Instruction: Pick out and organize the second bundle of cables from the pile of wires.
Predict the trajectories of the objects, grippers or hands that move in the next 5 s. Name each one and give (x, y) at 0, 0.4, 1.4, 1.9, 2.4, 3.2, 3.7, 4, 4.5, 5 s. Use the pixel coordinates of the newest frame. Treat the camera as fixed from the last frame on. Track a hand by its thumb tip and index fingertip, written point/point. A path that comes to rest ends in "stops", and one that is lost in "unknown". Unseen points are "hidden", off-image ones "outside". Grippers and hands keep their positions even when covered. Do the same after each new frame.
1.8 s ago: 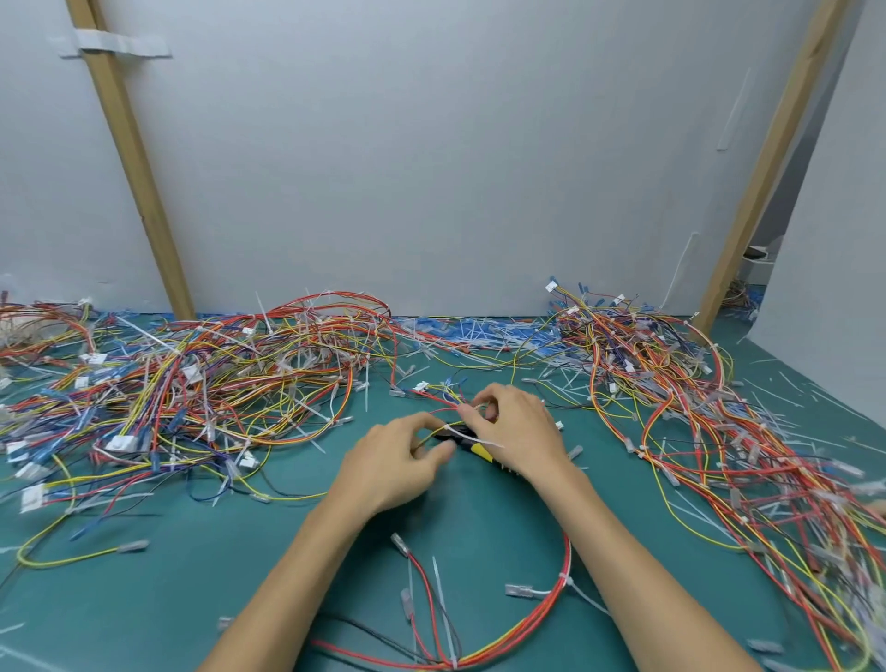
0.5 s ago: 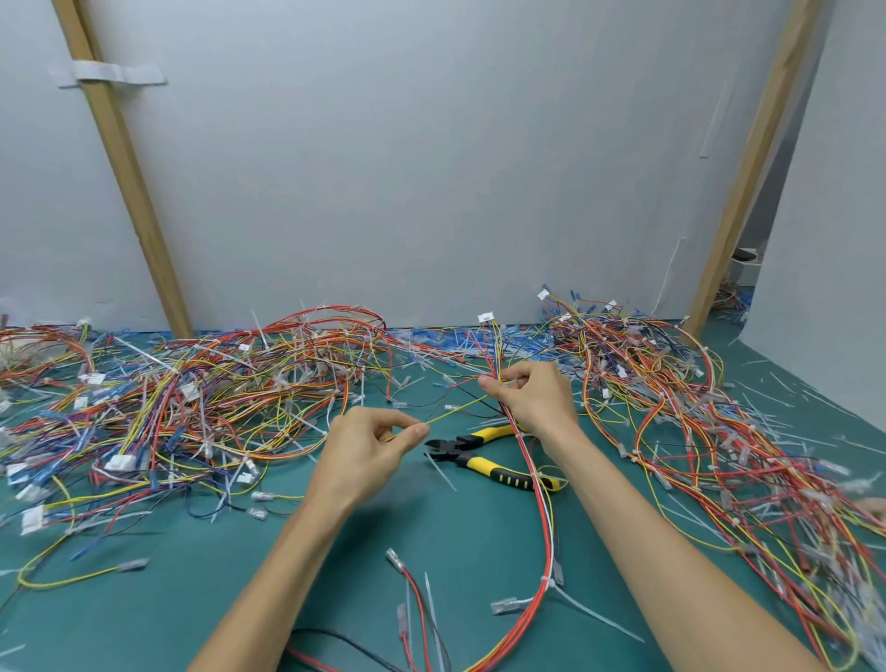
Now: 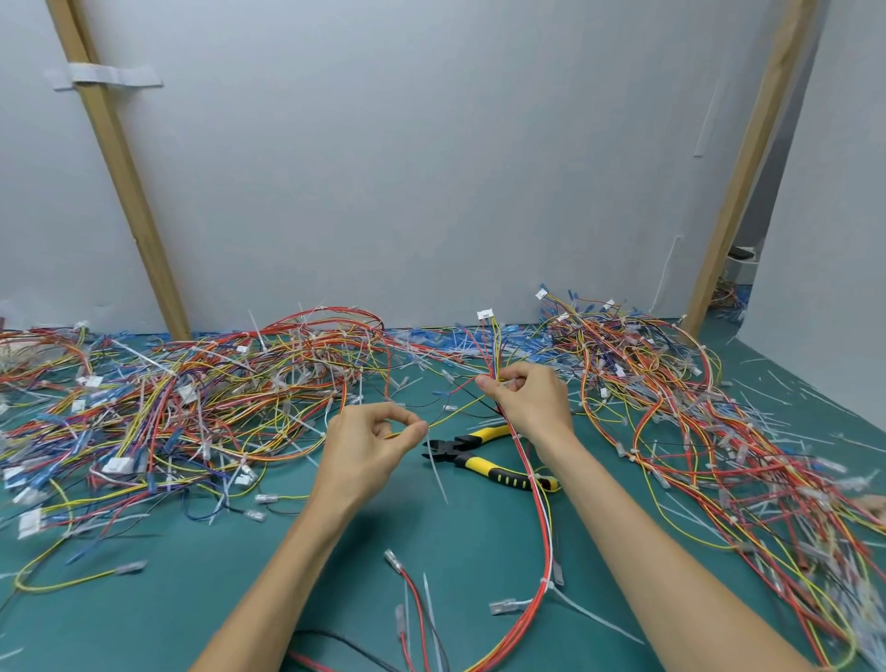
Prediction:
red and yellow cable bundle: (536, 492) (538, 496) (540, 497) (543, 499) (537, 500) (524, 497) (516, 493) (505, 490) stops
left hand: (422, 420)/(416, 434) (408, 412)/(404, 427) (407, 428)/(402, 438) (464, 403)/(471, 399) (487, 400)/(496, 408) (464, 405)/(477, 407) (451, 405)/(465, 406) (439, 401)/(455, 398) (449, 397)/(465, 379) (453, 398)/(470, 379)
right hand: (477, 371)/(495, 374) (485, 379)/(479, 377) (503, 400)/(505, 394) (507, 399)/(516, 389) (504, 398)/(500, 400) (543, 383)/(528, 377) (535, 394)/(525, 404) (511, 408)/(504, 419) (484, 430)/(480, 419) (487, 422)/(483, 428)

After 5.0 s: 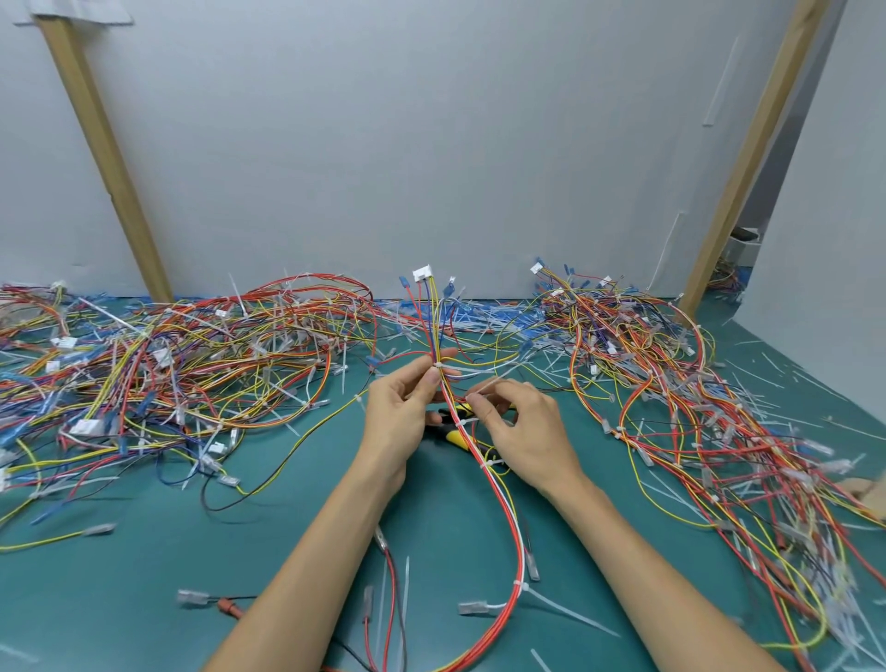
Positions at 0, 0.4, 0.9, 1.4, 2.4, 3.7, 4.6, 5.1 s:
red and yellow cable bundle: (486, 468) (486, 468) (489, 467) (486, 467) (354, 374) (467, 463) (451, 463) (470, 449)
left hand: (437, 369)/(455, 351) (440, 371)/(454, 351) (441, 368)/(452, 353) (440, 369)/(443, 384) (426, 153)/(450, 153) (440, 370)/(448, 383) (437, 382)/(439, 402) (470, 377)/(451, 401)
right hand: (471, 395)/(467, 401) (477, 389)/(468, 395) (501, 372)/(514, 366) (476, 379)/(481, 389) (492, 368)/(480, 387) (443, 404)/(454, 405) (453, 395)/(464, 426) (497, 372)/(478, 390)

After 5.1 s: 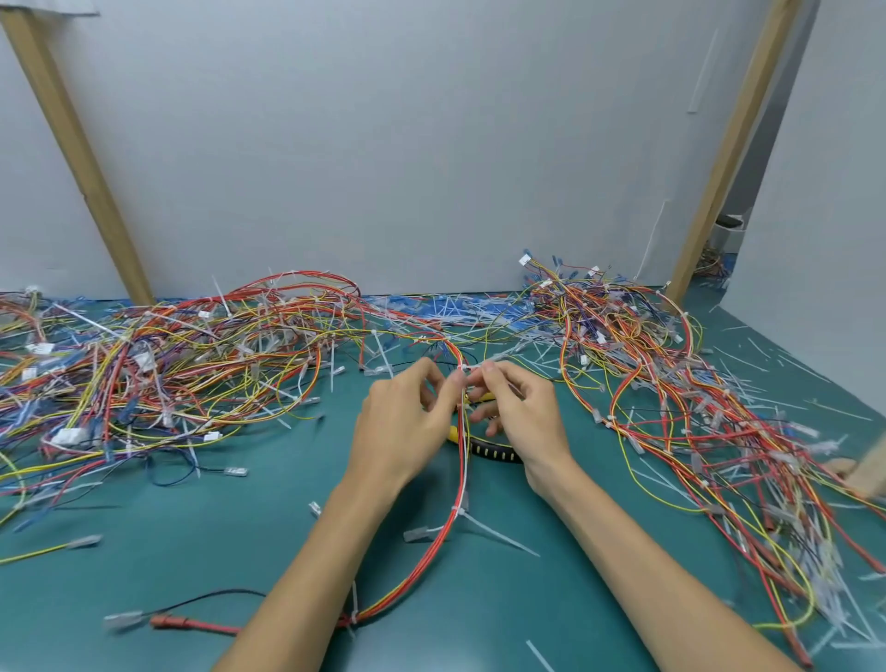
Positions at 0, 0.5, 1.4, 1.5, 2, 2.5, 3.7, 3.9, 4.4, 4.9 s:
red and yellow cable bundle: (461, 443) (430, 443) (441, 451) (443, 450) (454, 420) (470, 401) (448, 364) (462, 380) (504, 388) (474, 365)
left hand: (459, 371)/(441, 396) (432, 388)/(441, 408) (444, 385)/(441, 410) (445, 385)/(439, 412) (437, 385)/(455, 402) (471, 425)/(470, 429) (444, 380)/(436, 408) (423, 373)/(439, 388) (514, 459)/(473, 444) (447, 389)/(456, 381)
right hand: (487, 365)/(468, 384) (454, 395)/(462, 402) (455, 402)/(480, 424) (457, 404)/(482, 425) (473, 381)/(492, 404) (508, 360)/(508, 385) (452, 397)/(476, 423) (484, 372)/(497, 399) (523, 351)/(517, 386) (534, 344)/(505, 372)

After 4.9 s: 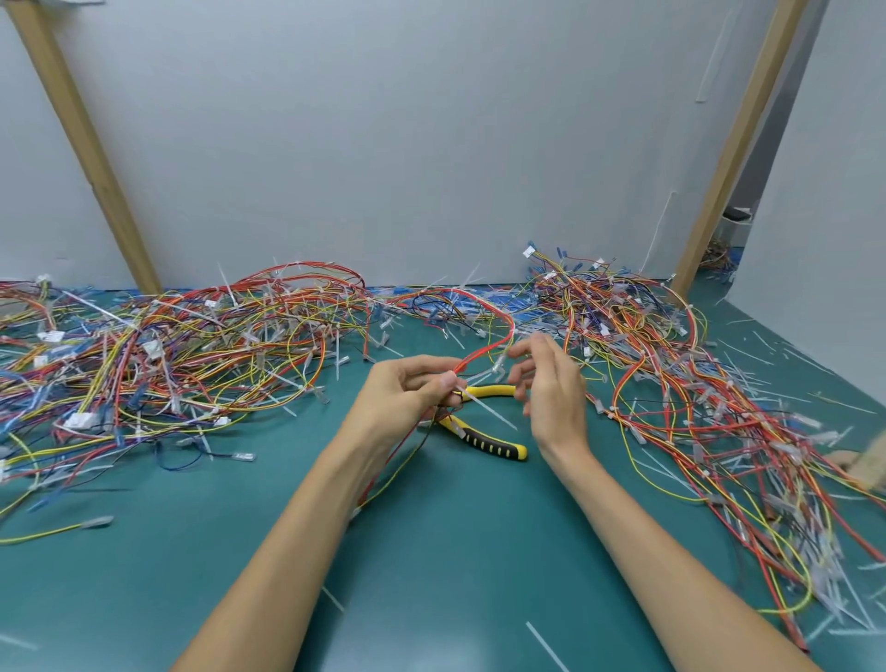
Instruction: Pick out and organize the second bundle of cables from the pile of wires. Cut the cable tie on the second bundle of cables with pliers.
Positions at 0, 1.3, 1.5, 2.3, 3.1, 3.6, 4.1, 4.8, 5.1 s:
red and yellow cable bundle: (478, 355) (465, 389) (461, 454) (467, 398) (420, 438) (413, 448) (412, 364) (400, 332) (408, 340)
yellow and black cutting pliers: (468, 418) (468, 418) (468, 418) (468, 418) (468, 418) (468, 418) (468, 418) (451, 403) (546, 357)
left hand: (451, 378)/(460, 370) (398, 387)/(420, 404) (422, 417)/(430, 439) (384, 391)/(382, 399) (422, 357)/(443, 354) (430, 370)/(445, 360) (401, 357)/(424, 349) (375, 338)/(399, 325) (389, 347)/(420, 335)
right hand: (537, 334)/(509, 362) (555, 343)/(536, 374) (501, 352)/(480, 394) (485, 353)/(491, 359) (438, 379)/(443, 401) (460, 367)/(460, 395) (486, 398)/(496, 413) (462, 413)/(501, 405) (547, 368)/(576, 380)

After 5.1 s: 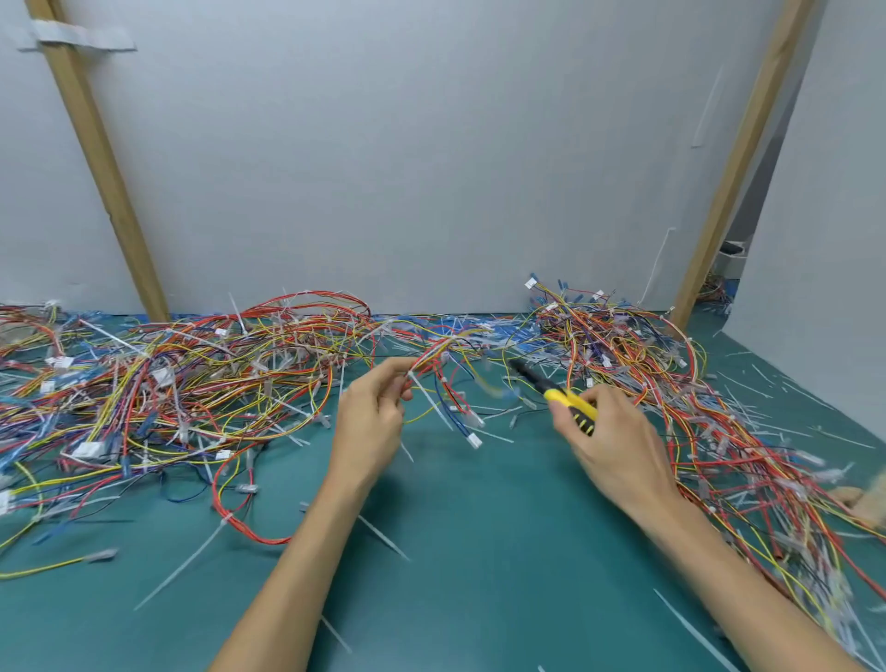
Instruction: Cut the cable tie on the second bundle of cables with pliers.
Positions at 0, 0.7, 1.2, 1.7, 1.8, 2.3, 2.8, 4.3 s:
red and yellow cable bundle: (415, 371) (467, 432) (470, 456) (469, 470) (468, 477) (457, 482) stops
yellow and black cutting pliers: (559, 398) (563, 402) (566, 401) (546, 412) (555, 405) (542, 434) (536, 437) (539, 446)
left hand: (396, 378)/(428, 367) (467, 392)/(455, 389) (505, 439)/(497, 433) (496, 418)/(485, 449) (498, 432)/(489, 442) (475, 424)/(469, 432) stops
right hand: (552, 401)/(580, 413) (522, 431)/(540, 428) (527, 434)/(535, 428) (514, 443)/(524, 440) (517, 439)/(528, 432) (531, 446)/(558, 431) (529, 455)/(549, 429) (527, 447)/(565, 464)

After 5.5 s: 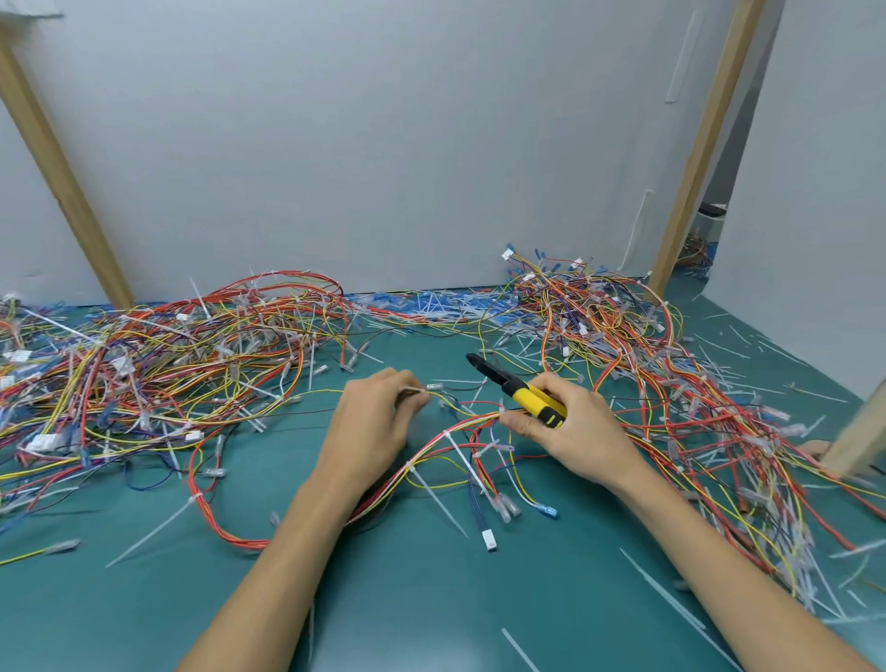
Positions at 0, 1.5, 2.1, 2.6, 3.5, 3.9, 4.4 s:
red and yellow cable bundle: (408, 467) (435, 429) (426, 433) (438, 438) stops
yellow and black cutting pliers: (523, 394) (530, 386) (524, 389) (506, 403) (511, 396) (513, 385) (503, 394)
left hand: (424, 394)/(423, 398) (443, 386)/(444, 382) (442, 377)/(440, 387) (450, 378)/(450, 384) (438, 378)/(434, 384) stops
right hand: (500, 413)/(527, 410) (511, 395)/(552, 412) (506, 398)/(545, 400) (489, 413)/(532, 406) (496, 404)/(535, 402) (497, 393)/(535, 387) (489, 402)/(519, 403)

